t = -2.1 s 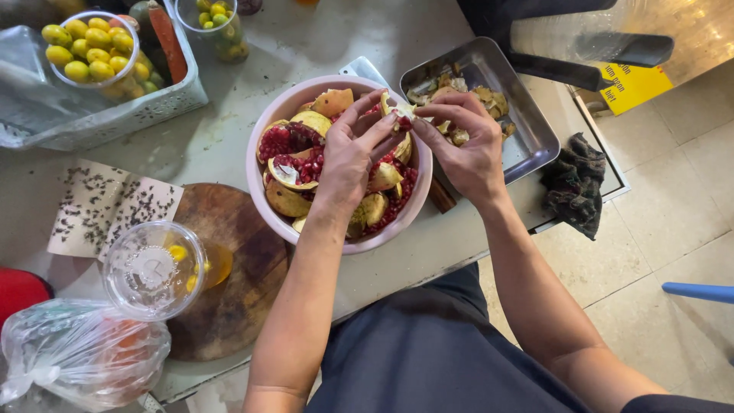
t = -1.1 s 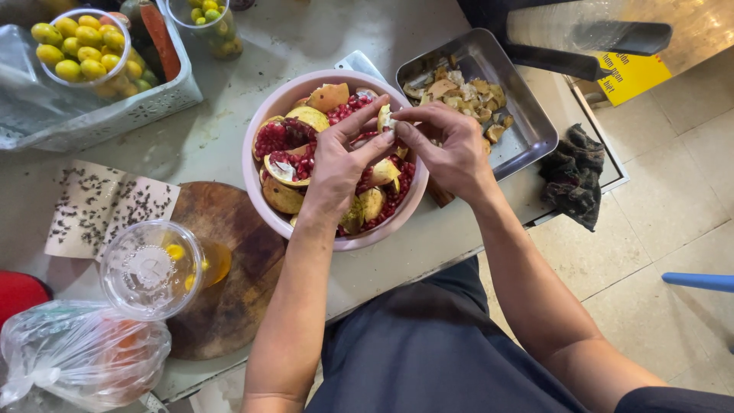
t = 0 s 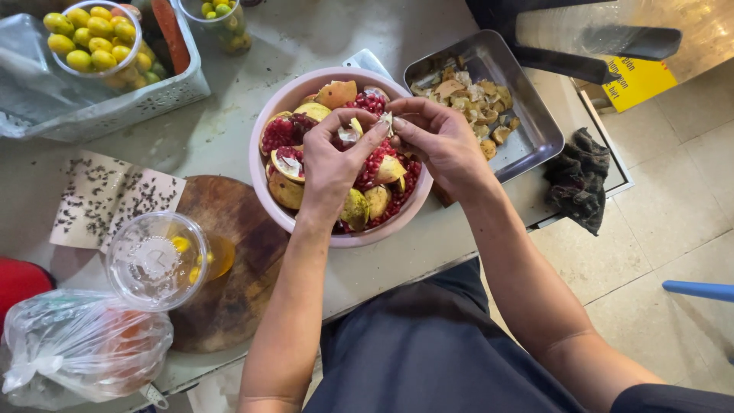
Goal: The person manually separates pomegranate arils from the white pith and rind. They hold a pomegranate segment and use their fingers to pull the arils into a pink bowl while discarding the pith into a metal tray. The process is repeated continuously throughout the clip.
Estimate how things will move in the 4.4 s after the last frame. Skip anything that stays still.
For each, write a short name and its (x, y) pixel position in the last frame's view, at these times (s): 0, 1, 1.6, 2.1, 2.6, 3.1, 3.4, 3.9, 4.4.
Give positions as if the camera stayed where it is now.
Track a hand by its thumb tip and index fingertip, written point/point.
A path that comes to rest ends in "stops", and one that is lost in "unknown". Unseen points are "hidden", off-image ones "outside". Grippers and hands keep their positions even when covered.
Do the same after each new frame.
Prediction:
pomegranate segment: (358, 131) (349, 139) (332, 143) (319, 144) (329, 141) (355, 139) (369, 141) (387, 130) (394, 135)
yellowish strip of pomegranate rind: hidden hidden hidden hidden hidden hidden hidden (397, 109) (477, 93)
left hand: (383, 129)/(378, 119) (366, 138)/(363, 121) (352, 135)/(351, 124) (337, 125)/(333, 115) (336, 114)/(350, 120) (345, 126)/(373, 106) (363, 116)/(371, 79) (388, 136)/(386, 116) (403, 149)/(397, 116)
right hand: (400, 123)/(391, 109) (381, 116)/(373, 119) (361, 129)/(361, 119) (373, 139)/(372, 129) (375, 153)/(378, 143) (481, 105)/(480, 100) (388, 140)/(389, 126) (408, 108)/(403, 108) (483, 93)/(486, 83)

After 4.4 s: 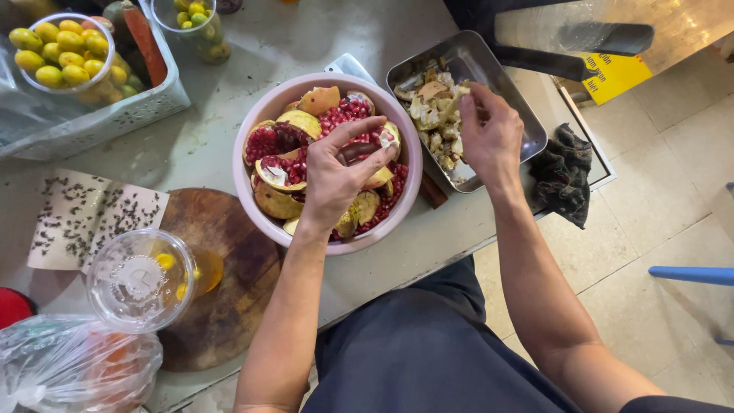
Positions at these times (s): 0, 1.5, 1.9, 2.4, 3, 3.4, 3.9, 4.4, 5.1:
pomegranate segment: (382, 139) (324, 136) (328, 141) (332, 141) (325, 141) (328, 137) (323, 133) (315, 137) (321, 136)
yellowish strip of pomegranate rind: (461, 96) (448, 123) stops
left hand: (391, 153)/(383, 120) (327, 149)/(313, 130) (323, 148)/(322, 128) (324, 152)/(325, 130) (326, 151)/(325, 128) (321, 150)/(317, 127) (324, 146)/(319, 127) (320, 147)/(311, 125) (327, 150)/(314, 123)
right hand: (469, 93)/(472, 83) (339, 133)/(336, 123) (343, 128)/(338, 118) (346, 127)/(339, 125) (333, 131)/(335, 124) (340, 111)/(338, 112) (336, 127)/(333, 122) (328, 136)/(324, 126) (331, 135)/(327, 119)

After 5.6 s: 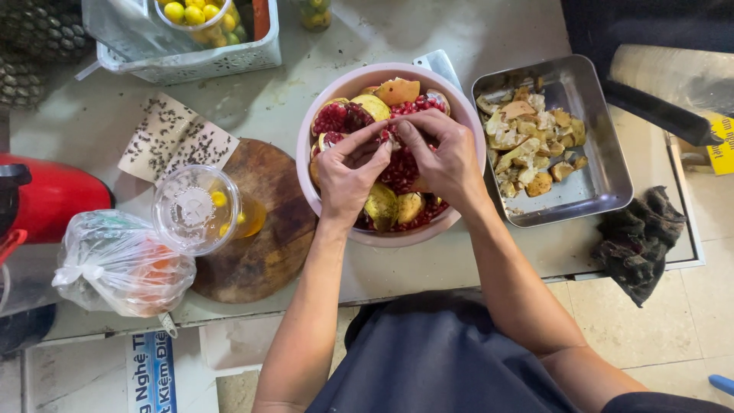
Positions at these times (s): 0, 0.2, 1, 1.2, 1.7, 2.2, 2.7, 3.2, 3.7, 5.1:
right hand: (400, 126)/(398, 120) (411, 119)/(400, 119) (403, 125)/(399, 121) (412, 121)/(405, 114) (403, 128)/(402, 125) (408, 123)/(405, 114) (403, 127)/(397, 122) (405, 138)/(398, 122) (402, 142)/(399, 116) (403, 134)/(400, 122)

